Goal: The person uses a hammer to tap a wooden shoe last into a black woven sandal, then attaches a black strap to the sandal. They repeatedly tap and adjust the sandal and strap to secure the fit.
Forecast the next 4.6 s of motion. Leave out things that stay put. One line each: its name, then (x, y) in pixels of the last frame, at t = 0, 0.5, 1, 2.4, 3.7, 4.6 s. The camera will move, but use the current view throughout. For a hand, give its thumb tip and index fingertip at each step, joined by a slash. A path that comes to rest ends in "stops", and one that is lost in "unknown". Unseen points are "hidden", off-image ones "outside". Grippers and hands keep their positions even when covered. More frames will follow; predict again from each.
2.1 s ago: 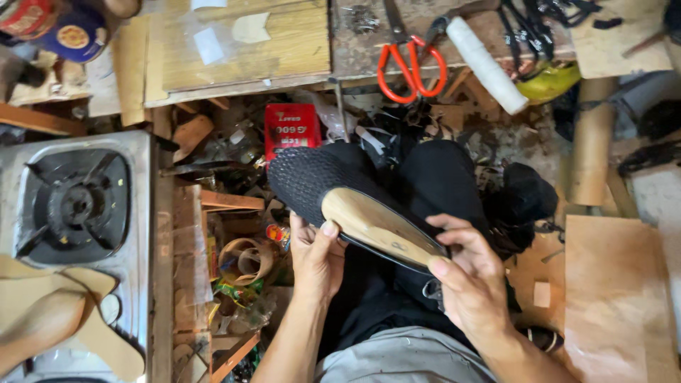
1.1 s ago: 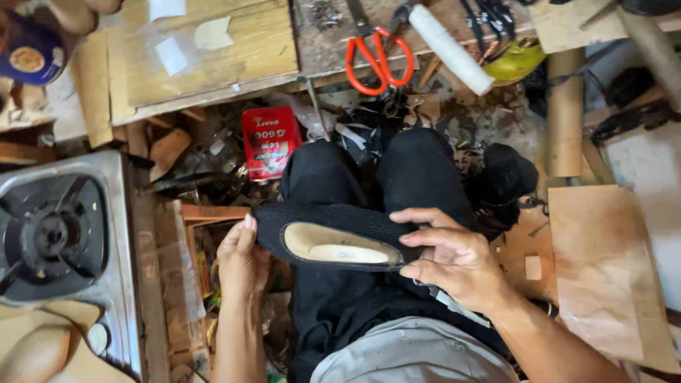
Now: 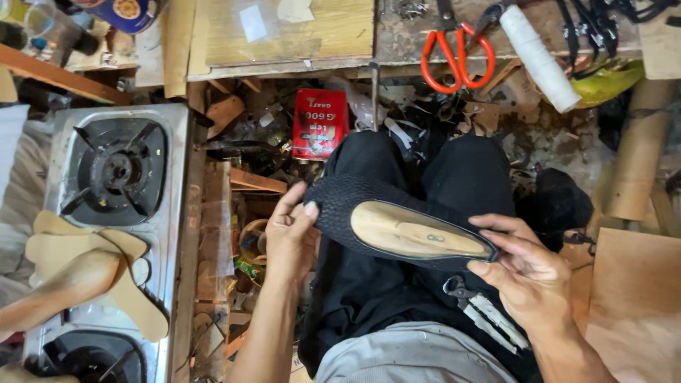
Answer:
black woven shoe on wooden last: (398, 223) (382, 225) (379, 234) (440, 216) (433, 231) (433, 198)
left hand: (312, 204)/(308, 187) (300, 197)/(308, 199) (300, 207)/(307, 203) (357, 186)/(351, 190) (352, 197)/(356, 190) (357, 190)/(350, 190)
right hand: (473, 269)/(482, 233) (449, 269)/(459, 230) (447, 271)/(444, 244) (523, 244)/(518, 205) (533, 261)/(529, 245) (410, 244)/(413, 231)

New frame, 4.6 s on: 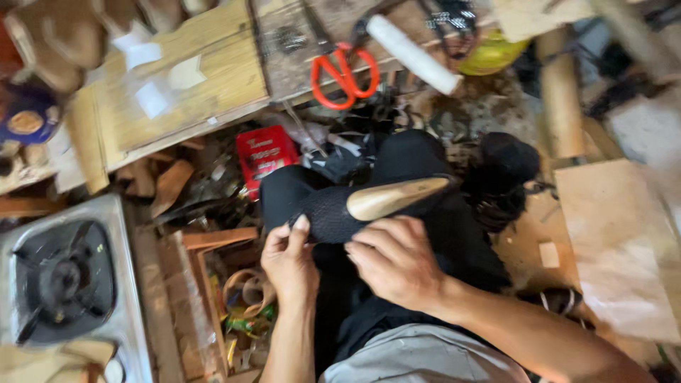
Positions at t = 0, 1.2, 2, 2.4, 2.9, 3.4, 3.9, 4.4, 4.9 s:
black woven shoe on wooden last: (367, 206) (370, 242) (352, 224) (360, 232) (365, 233) (385, 247) (384, 255) (381, 253) (370, 252)
lasting pliers with white-wrapped handles: (452, 300) (452, 300) (442, 300) (440, 285) (452, 267) (406, 245) (399, 239) (396, 248) (386, 265)
left hand: (300, 220)/(294, 222) (353, 227)/(346, 181) (323, 186)/(327, 182) (339, 195)/(343, 187) (351, 203)/(352, 184) (372, 224)/(372, 192) (376, 232)/(368, 194) (372, 235)/(370, 198) (351, 220)/(350, 206)
right hand: (355, 258)/(350, 247) (372, 228)/(365, 198) (446, 318)/(443, 278) (449, 293)/(440, 256) (460, 245)/(447, 236) (425, 247)/(410, 245) (407, 239)/(420, 245) (409, 251)/(426, 258) (401, 253)/(403, 256)

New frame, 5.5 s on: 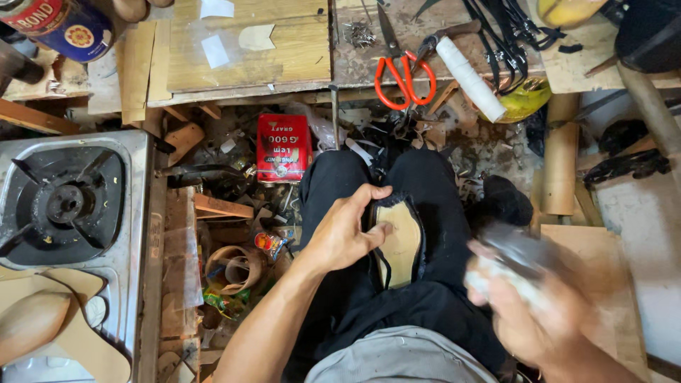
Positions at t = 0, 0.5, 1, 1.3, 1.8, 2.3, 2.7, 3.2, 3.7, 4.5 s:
black woven shoe on wooden last: (398, 240) (399, 239) (375, 232) (372, 215) (386, 213) (375, 210) (368, 209) (389, 294) (398, 302) (396, 284)
lasting pliers with white-wrapped handles: (507, 268) (433, 242) (447, 317) (450, 313) (456, 303) stops
left hand: (390, 229)/(387, 192) (391, 224)/(389, 185) (357, 210)/(348, 176) (327, 189)/(306, 145) (338, 211)/(345, 192) (329, 206)/(338, 194) (315, 209)/(331, 195) (357, 280)/(371, 262) (361, 281)/(363, 276) (358, 242)/(363, 249)
right hand: (473, 270)/(464, 247) (418, 252)/(425, 252) (447, 318)/(451, 301) (470, 242)/(429, 244) (421, 263)/(436, 221) (416, 259)/(431, 222) (411, 263)/(433, 231) (445, 338)/(437, 306) (446, 276)/(446, 269) (420, 234)/(420, 234)

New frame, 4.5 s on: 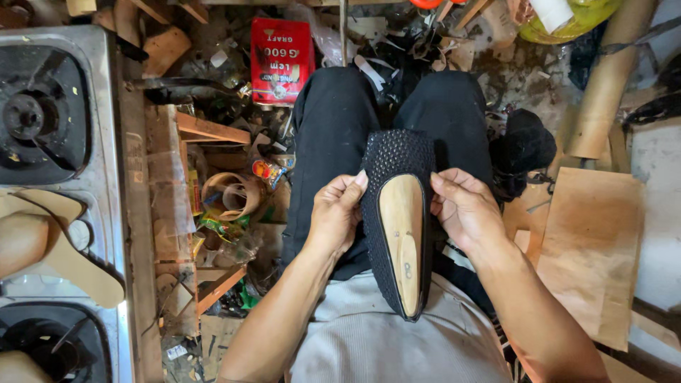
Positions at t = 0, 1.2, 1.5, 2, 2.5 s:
black woven shoe on wooden last: (399, 221) (398, 180) (407, 79) (400, 130) (397, 137)
lasting pliers with white-wrapped handles: (458, 256) (458, 256) (476, 239) (502, 160) (499, 119)
left hand: (361, 174)/(366, 182) (346, 142)/(398, 136) (439, 113)/(412, 70) (435, 154)/(423, 130) (436, 152)/(423, 133)
right hand: (432, 169)/(432, 169) (455, 232)/(456, 217) (472, 260)/(475, 224) (468, 174)/(459, 173) (469, 132)/(474, 142)

